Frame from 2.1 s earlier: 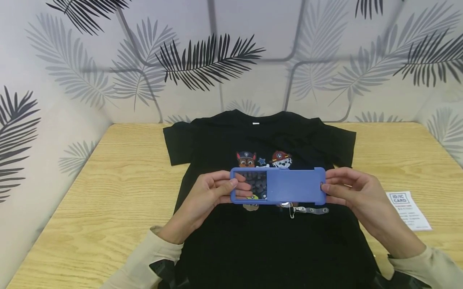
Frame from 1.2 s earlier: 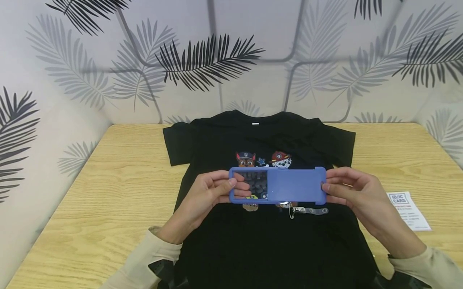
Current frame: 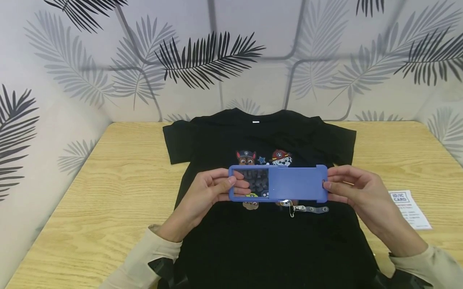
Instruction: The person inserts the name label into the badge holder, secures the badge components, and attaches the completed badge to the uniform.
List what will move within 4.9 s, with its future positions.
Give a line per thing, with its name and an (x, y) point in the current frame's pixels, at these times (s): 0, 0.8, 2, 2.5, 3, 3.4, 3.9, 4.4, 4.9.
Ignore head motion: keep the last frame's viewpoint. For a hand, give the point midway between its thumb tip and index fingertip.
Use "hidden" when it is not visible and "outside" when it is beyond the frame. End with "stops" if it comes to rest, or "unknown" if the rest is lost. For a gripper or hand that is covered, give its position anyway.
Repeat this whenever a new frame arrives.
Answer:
blue badge holder frame with clear window: (258, 184) (257, 183) (256, 182) (255, 180) (256, 180) (255, 180) (254, 180) stops

